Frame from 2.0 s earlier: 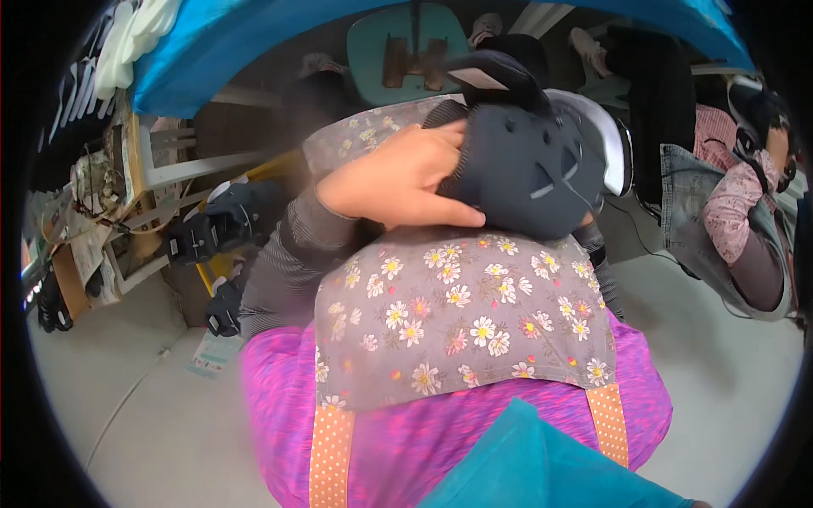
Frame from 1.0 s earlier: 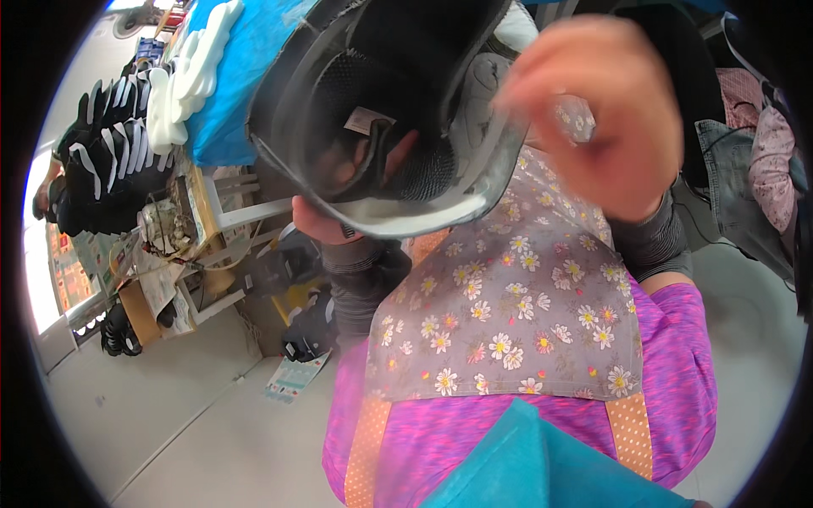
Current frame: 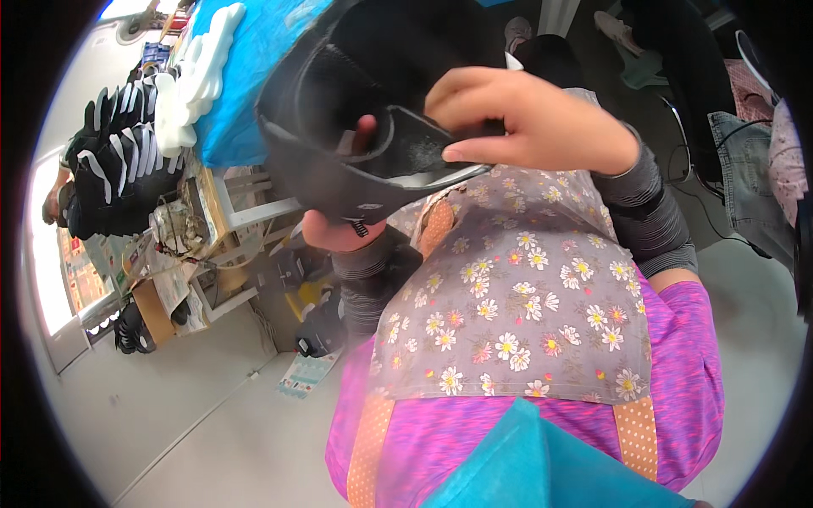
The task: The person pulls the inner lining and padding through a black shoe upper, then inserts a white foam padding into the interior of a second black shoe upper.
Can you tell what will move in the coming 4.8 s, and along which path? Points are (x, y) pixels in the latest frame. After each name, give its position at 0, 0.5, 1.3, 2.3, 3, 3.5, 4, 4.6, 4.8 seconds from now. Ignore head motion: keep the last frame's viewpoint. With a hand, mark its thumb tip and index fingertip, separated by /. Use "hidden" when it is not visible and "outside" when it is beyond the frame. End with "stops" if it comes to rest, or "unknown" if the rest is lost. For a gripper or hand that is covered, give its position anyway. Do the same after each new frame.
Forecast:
black shoe upper with lining: (381, 108) (400, 112) (395, 131) (387, 121) (475, 143) (457, 152) (462, 141) stops
left hand: (294, 223)/(299, 142) (318, 226)/(341, 137) (302, 249)/(322, 173) (342, 231)/(349, 172) (371, 195)/(371, 180) (394, 199)/(373, 126) (399, 166)/(394, 111) (407, 157)/(402, 108) (408, 156)/(404, 112)
right hand: (452, 156)/(437, 128) (402, 180)/(404, 161) (430, 215)/(414, 188) (413, 150)/(397, 136) (437, 214)/(442, 206) (436, 212)/(439, 204) (427, 201)/(429, 194) (454, 198)/(443, 186) (455, 199)/(443, 188)

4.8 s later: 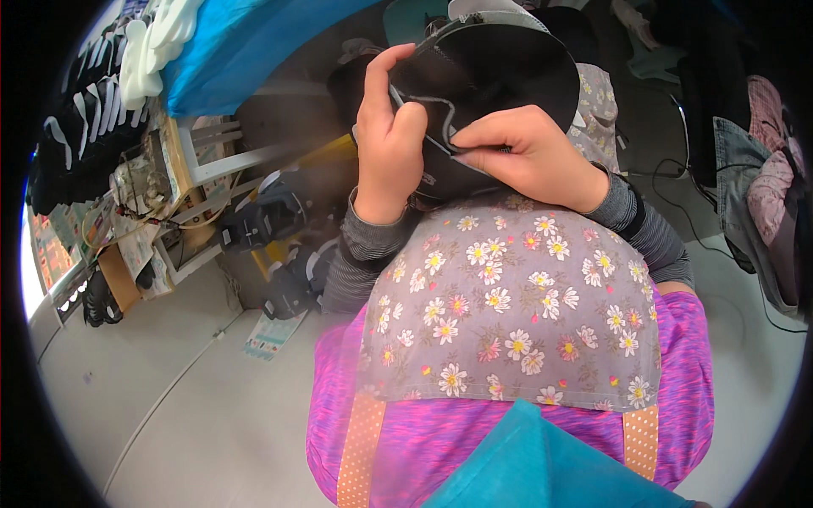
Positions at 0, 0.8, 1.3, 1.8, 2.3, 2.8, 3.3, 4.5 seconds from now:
black shoe upper with lining: (480, 99) (484, 94) (488, 95) (493, 95) (496, 98) (489, 89) (493, 90) (498, 92)
left hand: (411, 106)/(413, 54) (414, 111)/(417, 50) (416, 95)/(417, 44) (415, 96)/(420, 44) (423, 132)/(420, 63) (419, 123)/(412, 53) (413, 106)/(417, 44) (415, 80)/(426, 36)
right hand: (463, 164)/(451, 148) (473, 121)/(467, 118) (468, 153)/(461, 144) (471, 136)/(465, 137) (481, 95)/(474, 98) (461, 133)/(454, 118) (459, 154)/(453, 135) (468, 135)/(459, 123)

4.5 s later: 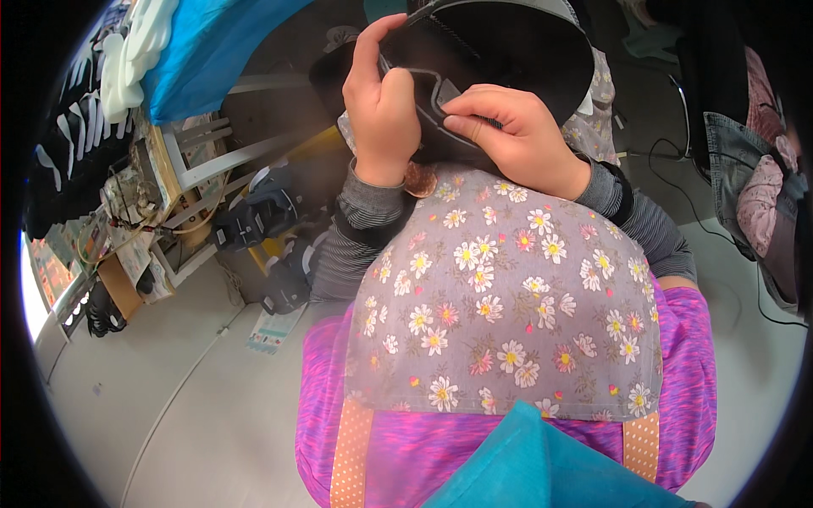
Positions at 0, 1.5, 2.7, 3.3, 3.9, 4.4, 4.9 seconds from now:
black shoe upper with lining: (483, 79) (465, 109) (489, 112) (490, 114) (491, 124) (487, 123) (480, 126)
left hand: (391, 71)/(401, 22) (387, 109)/(370, 49) (384, 121)/(387, 57) (409, 115)/(396, 61) (380, 134)/(396, 74) (408, 107)/(396, 82) (403, 113)/(413, 69)
right hand: (451, 127)/(442, 114) (447, 66)/(426, 63) (413, 133)/(425, 97) (412, 93)/(430, 80) (434, 109)/(454, 104) (427, 96)/(453, 86) (436, 102)/(453, 99)

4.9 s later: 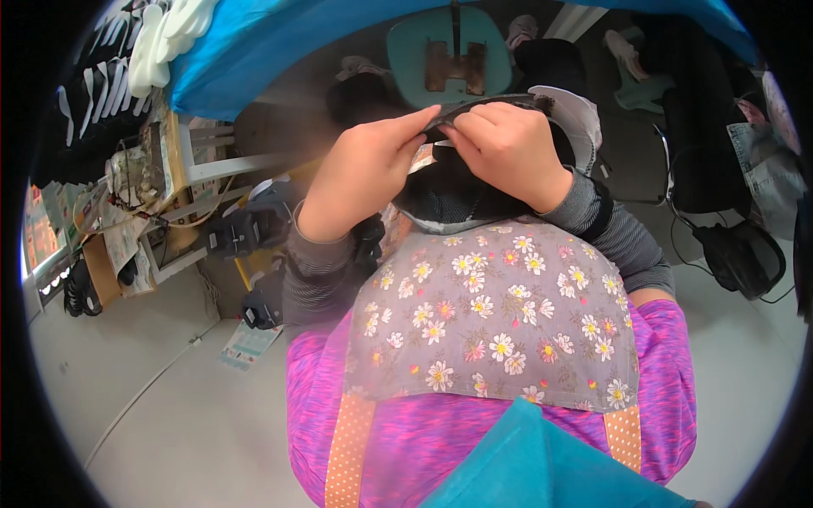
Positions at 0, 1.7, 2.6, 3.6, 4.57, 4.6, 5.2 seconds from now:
black shoe upper with lining: (485, 159) (475, 160) (475, 155) (462, 146) (364, 120) (368, 131) (394, 155)
left hand: (423, 140)/(437, 104) (429, 125)/(454, 105) (446, 118)/(449, 94) (446, 106)/(428, 89) (388, 210)/(402, 183) (385, 212)/(400, 174) (348, 126)/(326, 116)
right hand: (451, 135)/(466, 134) (479, 125)/(497, 123) (483, 107)/(508, 102) (487, 76)/(520, 73) (477, 88)/(455, 51) (471, 101)/(444, 73) (466, 148)/(457, 138)

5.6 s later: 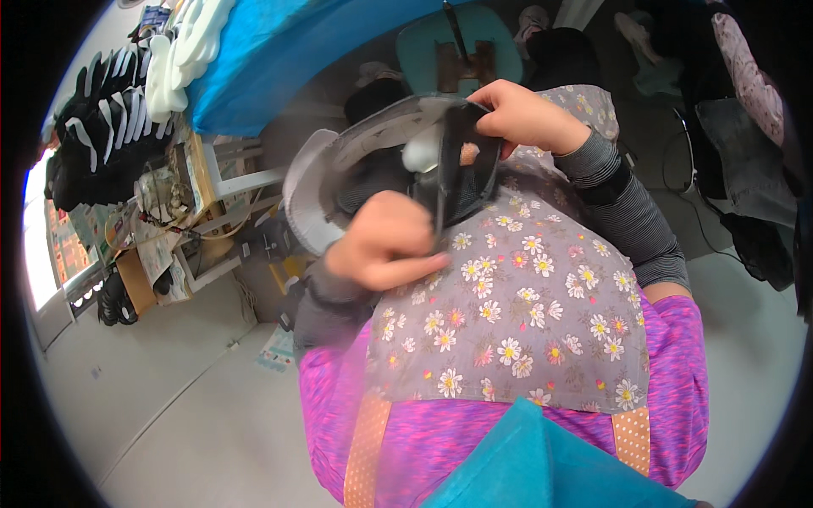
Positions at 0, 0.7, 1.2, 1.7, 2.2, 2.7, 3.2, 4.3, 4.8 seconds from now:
black shoe upper with lining: (400, 165) (406, 166) (414, 164) (406, 169) (416, 172) (418, 174) (420, 174) (433, 157) (443, 157)
left hand: (441, 265)/(404, 258) (440, 144)/(412, 127) (441, 141)/(425, 126) (474, 190)/(464, 183) (439, 132)/(425, 133) (441, 136)/(420, 142) (442, 138)/(419, 151) (460, 103)/(449, 90) (445, 111)/(431, 111)
right hand: (480, 128)/(465, 128) (473, 153)/(464, 136) (476, 144)/(461, 121) (481, 130)/(457, 111) (466, 129)/(460, 116) (465, 123)/(445, 103) (459, 123)/(437, 108) (459, 102)/(458, 89) (461, 105)/(461, 94)

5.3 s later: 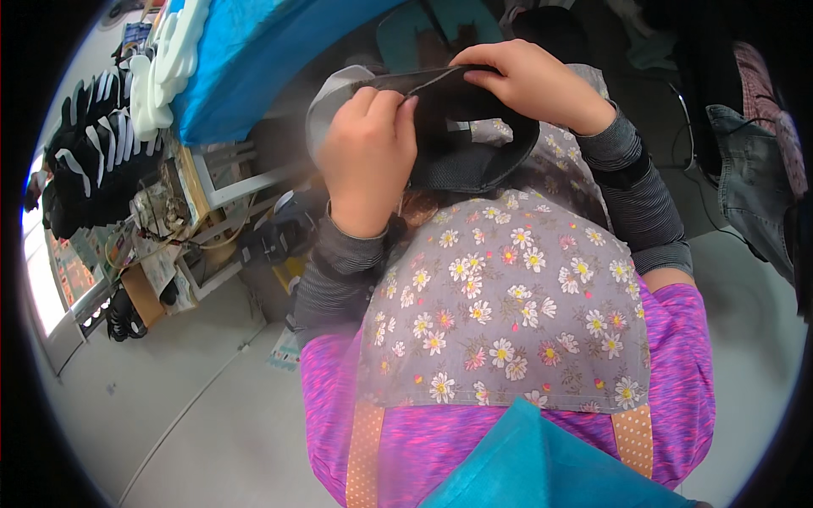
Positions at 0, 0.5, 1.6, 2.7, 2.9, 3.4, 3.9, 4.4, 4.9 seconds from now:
black shoe upper with lining: (429, 133) (429, 133) (440, 117) (313, 53) (299, 49) (365, 11) (419, 34) (411, 143) (436, 137)
left hand: (412, 100)/(399, 103) (404, 89)/(393, 90) (356, 70)/(339, 68) (502, 113)/(508, 82) (519, 111)/(522, 71) (517, 145)/(511, 108) (153, 119)/(159, 130) (298, 130)/(269, 82) (344, 91)/(322, 89)
right hand: (467, 74)/(459, 66) (469, 79)/(460, 69) (462, 67)/(454, 50) outside outside outside outside (409, 70)/(422, 46) (421, 75)/(461, 66)

